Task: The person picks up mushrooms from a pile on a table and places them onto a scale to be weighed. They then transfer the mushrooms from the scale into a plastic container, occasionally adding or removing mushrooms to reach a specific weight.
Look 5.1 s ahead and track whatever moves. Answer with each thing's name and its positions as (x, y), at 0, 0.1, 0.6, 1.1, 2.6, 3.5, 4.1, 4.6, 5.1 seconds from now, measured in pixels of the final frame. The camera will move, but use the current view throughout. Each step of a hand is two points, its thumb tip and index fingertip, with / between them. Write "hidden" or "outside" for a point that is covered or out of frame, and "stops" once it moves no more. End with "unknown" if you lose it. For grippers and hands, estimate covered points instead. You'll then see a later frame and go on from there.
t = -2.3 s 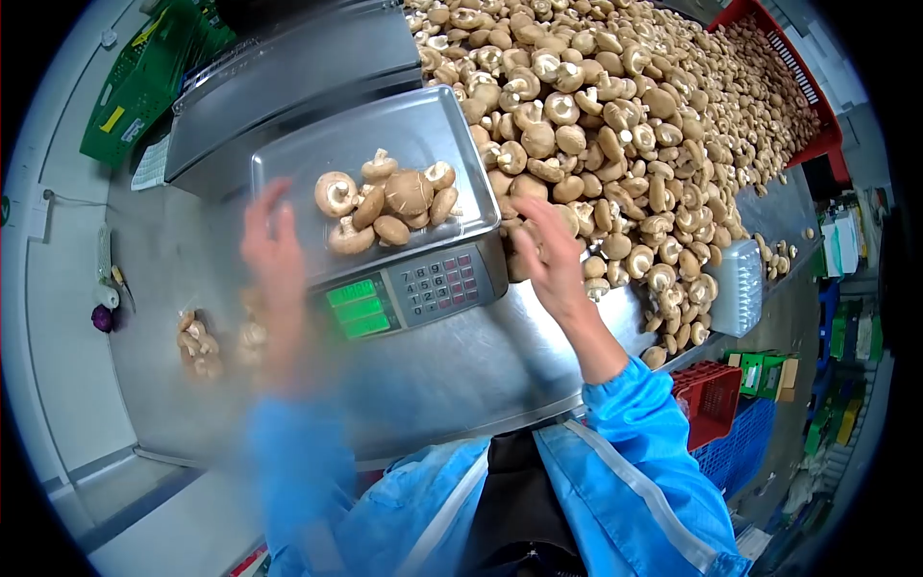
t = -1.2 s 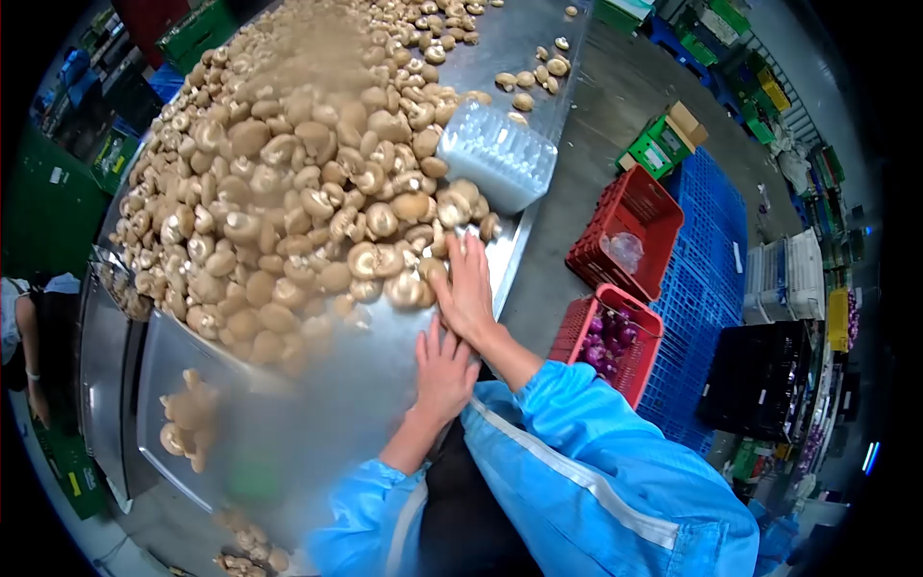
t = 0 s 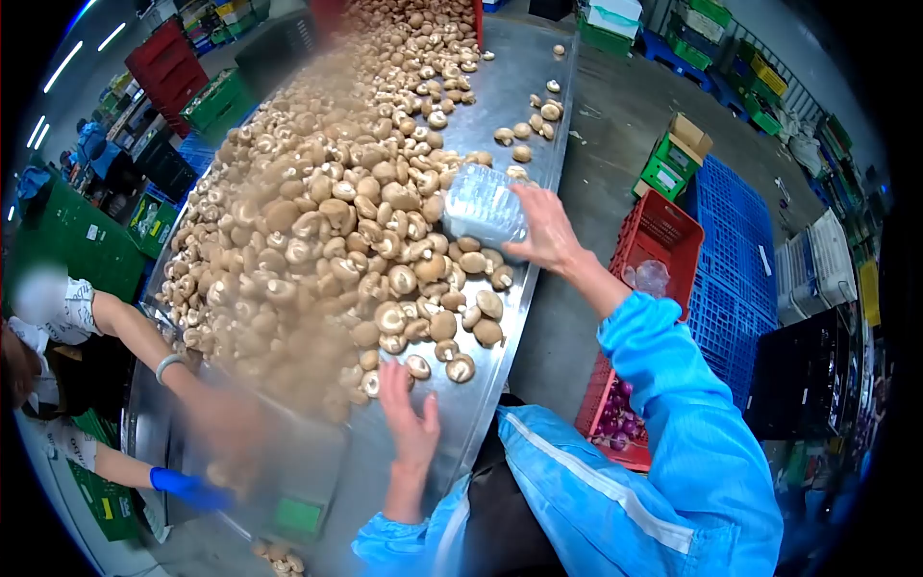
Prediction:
clear plastic tray: (483, 206) (462, 269) (413, 431) (447, 399) (255, 435) (239, 450) stops
left hand: (430, 398)/(405, 365) (408, 399)/(362, 365) (372, 461)/(371, 453) (420, 426)/(418, 416) (250, 478)/(238, 467) (224, 464)/(205, 450) (253, 467)/(217, 450) (273, 537)/(249, 522) (385, 451)/(347, 434)
right hand: (508, 245)/(512, 188) (486, 311)/(479, 243) (461, 434)/(455, 423) (495, 380)/(486, 377) (289, 418)/(280, 411) (269, 438)/(251, 413) (249, 463)/(225, 425) (429, 408)/(414, 374) (449, 423)/(444, 398)

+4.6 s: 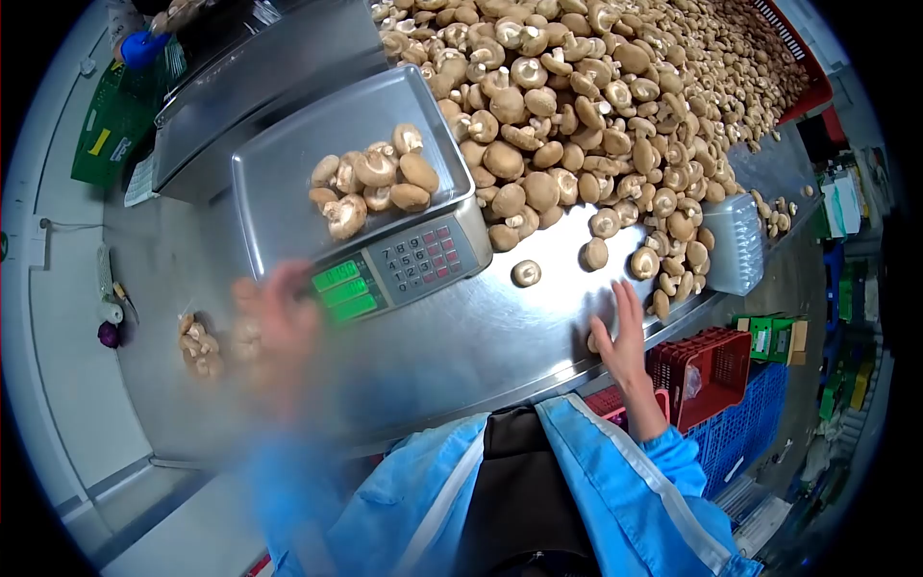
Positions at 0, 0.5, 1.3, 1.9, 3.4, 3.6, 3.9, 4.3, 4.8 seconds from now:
clear plastic tray: hidden hidden hidden hidden (541, 338) (535, 320) (564, 235) (577, 224) (579, 237)
left hand: (306, 305)/(287, 264) (524, 319)/(510, 271) (360, 203)/(326, 162) (417, 286)/(389, 239) (494, 351)/(490, 336) (489, 333)/(486, 317) (522, 221)/(528, 213) (539, 228)/(545, 221) (548, 261)/(544, 238)
right hand: (596, 320)/(617, 284) (588, 346)/(603, 323) (546, 352)/(545, 328) (747, 257)/(768, 244) (577, 372)/(571, 347) (576, 350)/(569, 328) (608, 244)/(601, 230) (621, 223)/(618, 209) (633, 262)/(632, 240)

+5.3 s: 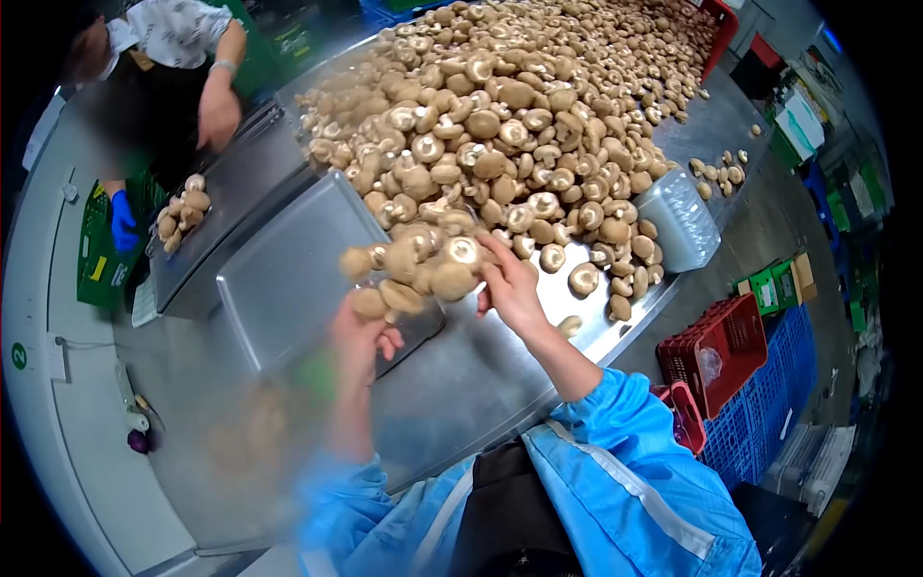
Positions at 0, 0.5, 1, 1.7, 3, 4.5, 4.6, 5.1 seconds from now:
clear plastic tray: (415, 271) (312, 290) (300, 294) (318, 283) (324, 276) (317, 288) stops
left hand: (384, 317)/(380, 290) (291, 329)/(290, 313) (260, 291)/(247, 281) (293, 287)/(286, 269) (338, 306)/(296, 265) (604, 325)/(609, 302) (596, 324)/(600, 299) (571, 331)/(566, 291)
right hand: (484, 266)/(477, 239) (372, 273)/(372, 247) (339, 298)/(327, 239) (324, 299)/(325, 242) (318, 273)/(318, 219) (631, 260)/(651, 243) (624, 265)/(641, 248) (576, 279)/(596, 249)

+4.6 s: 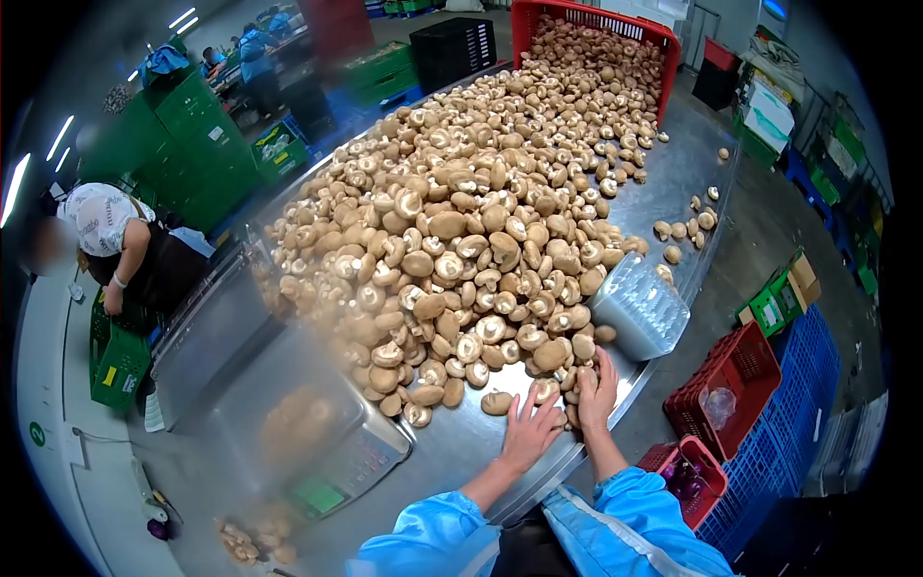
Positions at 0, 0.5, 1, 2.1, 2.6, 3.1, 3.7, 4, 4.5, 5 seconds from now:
clear plastic tray: hidden hidden (632, 299) (501, 489) (482, 472) (475, 399) (449, 430) (346, 426) (301, 417) (301, 417)
left hand: (559, 432)/(559, 410) (535, 441)/(521, 409) (477, 424)/(447, 399) (472, 480)/(477, 479) (452, 488)/(455, 480) (447, 410)/(443, 400) (421, 459)/(408, 439) (318, 454)/(307, 436) (288, 467)/(272, 451) (453, 554)/(455, 538)
right hand: (581, 372)/(599, 350) (524, 403)/(542, 370) (642, 335)/(668, 301) (523, 524)/(502, 511) (528, 473)/(524, 456) (520, 392)/(508, 388) (506, 431)/(495, 418) (389, 430)/(389, 412) (409, 408)/(395, 377) (420, 404)/(412, 375)

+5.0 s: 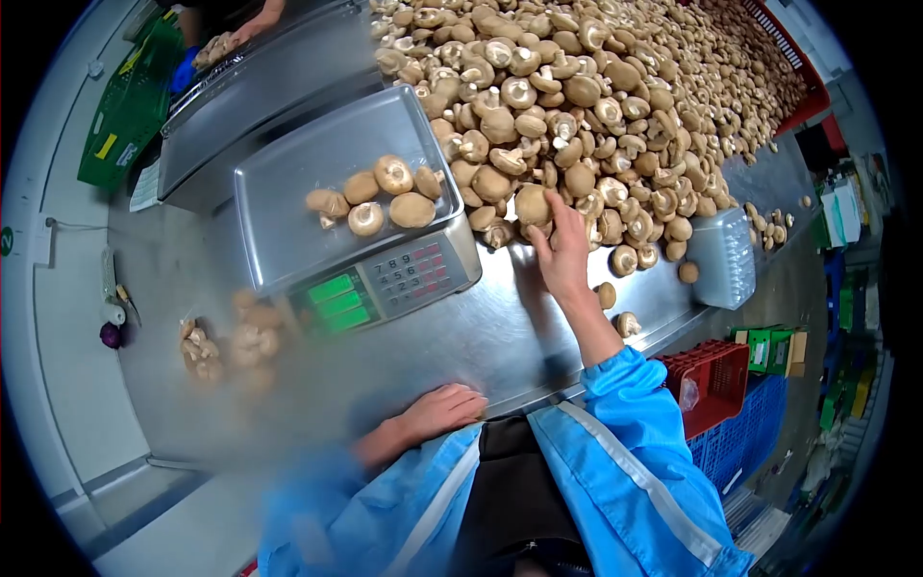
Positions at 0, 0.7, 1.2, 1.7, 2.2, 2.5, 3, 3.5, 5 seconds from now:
clear plastic tray: (375, 199) (375, 199) (375, 199) (375, 199) (375, 199) (375, 199) (374, 192) (237, 37) (237, 37)
clear plastic tray: hidden hidden hidden hidden hidden hidden hidden (738, 249) (582, 348)
large brown mushroom: (532, 205) (378, 187) (378, 186) (378, 186) (378, 186) (378, 186) (378, 186) (378, 186) hidden
brown mushroom with white stem: hidden hidden hidden (576, 175) (371, 255) hidden hidden hidden hidden
left hand: (474, 424)/(483, 406) (323, 231)/(308, 203) (317, 238)/(286, 214) (257, 239)/(252, 216) (343, 230)/(370, 218) (412, 179)/(417, 148) (387, 210)/(386, 174) (563, 363)/(578, 345) (533, 346)/(528, 333)
right hand: (531, 231)/(545, 194) (393, 222)/(379, 171) (519, 178)/(527, 161) (555, 178)/(562, 181) (447, 265)/(443, 232) (445, 223)/(458, 179) (585, 225)/(610, 188) (725, 283)/(755, 257) (606, 363)/(606, 346)

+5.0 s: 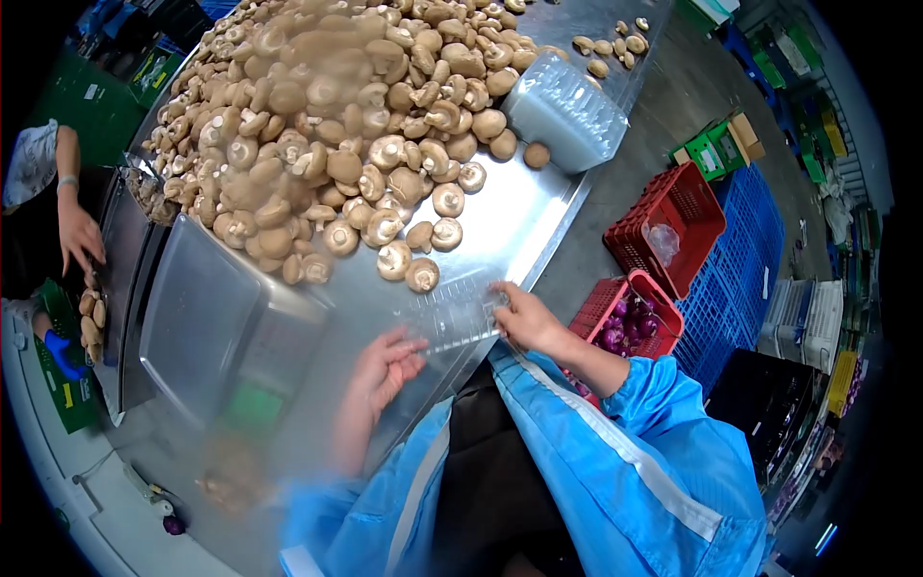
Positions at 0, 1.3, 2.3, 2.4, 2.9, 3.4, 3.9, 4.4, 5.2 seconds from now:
clear plastic tray: (453, 314) (302, 281) (199, 339) (199, 339) (206, 328) (179, 336) (201, 327) stops
brown mushroom: hidden hidden (314, 249) (290, 248) hidden hidden hidden hidden hidden
small brown mushroom: hidden hidden (353, 286) (353, 286) (353, 286) (353, 286) (353, 286) (349, 288) (278, 369)
left hand: (404, 344)/(405, 329) (290, 328)/(267, 298) (186, 391)/(164, 382) (183, 380)/(149, 368) (227, 347)/(177, 318) (227, 368)/(179, 341) (226, 337)/(166, 314) (208, 394)/(172, 375) (278, 379)/(264, 358)
right hand: (493, 310)/(489, 290) (360, 247)/(355, 223) (322, 247)/(308, 229) (298, 252)/(290, 233) (203, 299)/(205, 287) (342, 198)/(343, 175) (190, 313)/(167, 300) (350, 288)/(326, 270) (330, 384)/(306, 347)

